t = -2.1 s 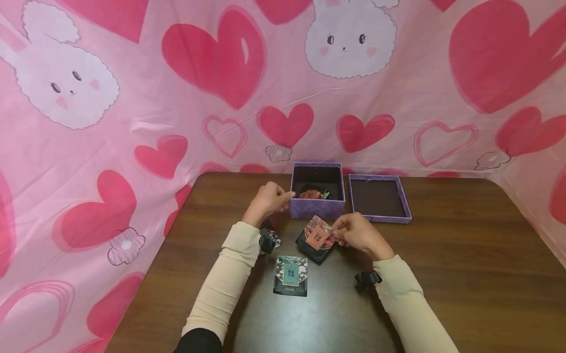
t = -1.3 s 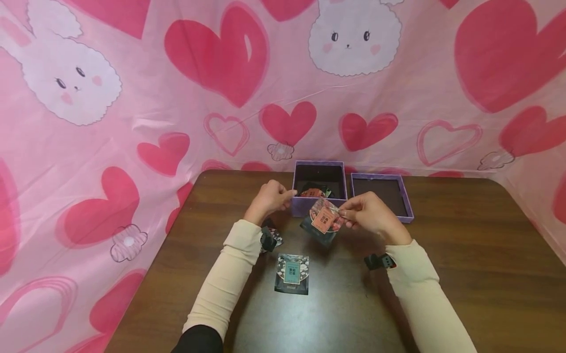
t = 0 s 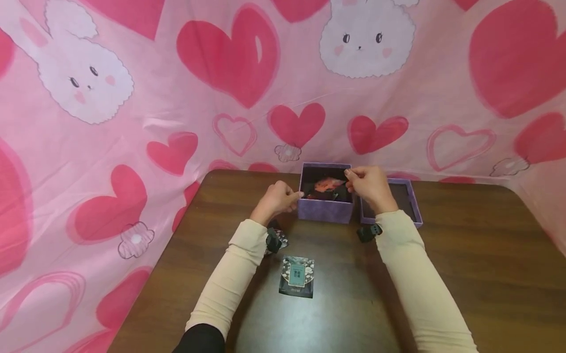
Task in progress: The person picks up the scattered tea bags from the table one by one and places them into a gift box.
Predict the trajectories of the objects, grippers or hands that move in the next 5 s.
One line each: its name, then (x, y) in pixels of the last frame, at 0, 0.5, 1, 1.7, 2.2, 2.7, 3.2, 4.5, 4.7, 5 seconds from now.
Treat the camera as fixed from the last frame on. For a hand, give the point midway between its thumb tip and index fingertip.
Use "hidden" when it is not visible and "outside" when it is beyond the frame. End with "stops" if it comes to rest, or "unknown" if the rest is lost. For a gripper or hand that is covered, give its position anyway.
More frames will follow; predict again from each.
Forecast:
right hand: (347, 173) (345, 179) (336, 200) (318, 238) (311, 258) (311, 269) (312, 266) (316, 262) (315, 260) (318, 256)

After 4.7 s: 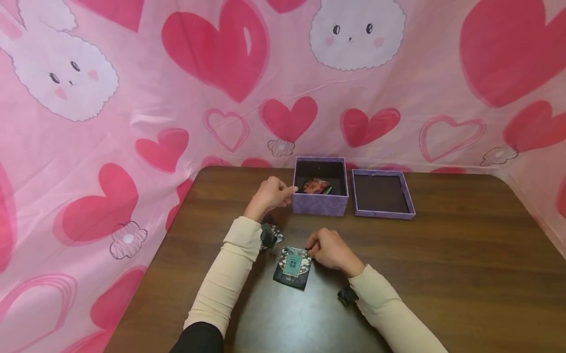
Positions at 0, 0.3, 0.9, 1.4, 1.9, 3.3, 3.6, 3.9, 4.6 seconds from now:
green and black tea bag: (293, 267) (295, 267) (305, 256) (310, 243) (315, 229) (321, 166) (323, 162) (315, 184) (315, 184)
right hand: (310, 254) (313, 251) (322, 239) (328, 227) (332, 213) (343, 159) (344, 156) (345, 161) (329, 174)

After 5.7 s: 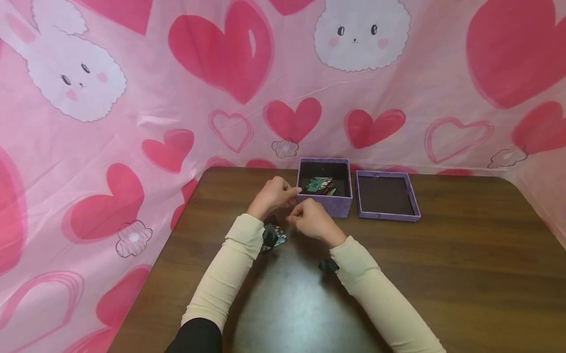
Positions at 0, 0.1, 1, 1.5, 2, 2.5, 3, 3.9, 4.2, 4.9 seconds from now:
green and black tea bag: (275, 237) (275, 237) (275, 237) (273, 238) (272, 239) (273, 237) (277, 235) (295, 230) (302, 227) (312, 207)
right hand: (289, 223) (288, 227) (280, 242) (283, 243) (281, 239) (282, 233) (289, 228) (309, 223) (316, 219) (329, 200)

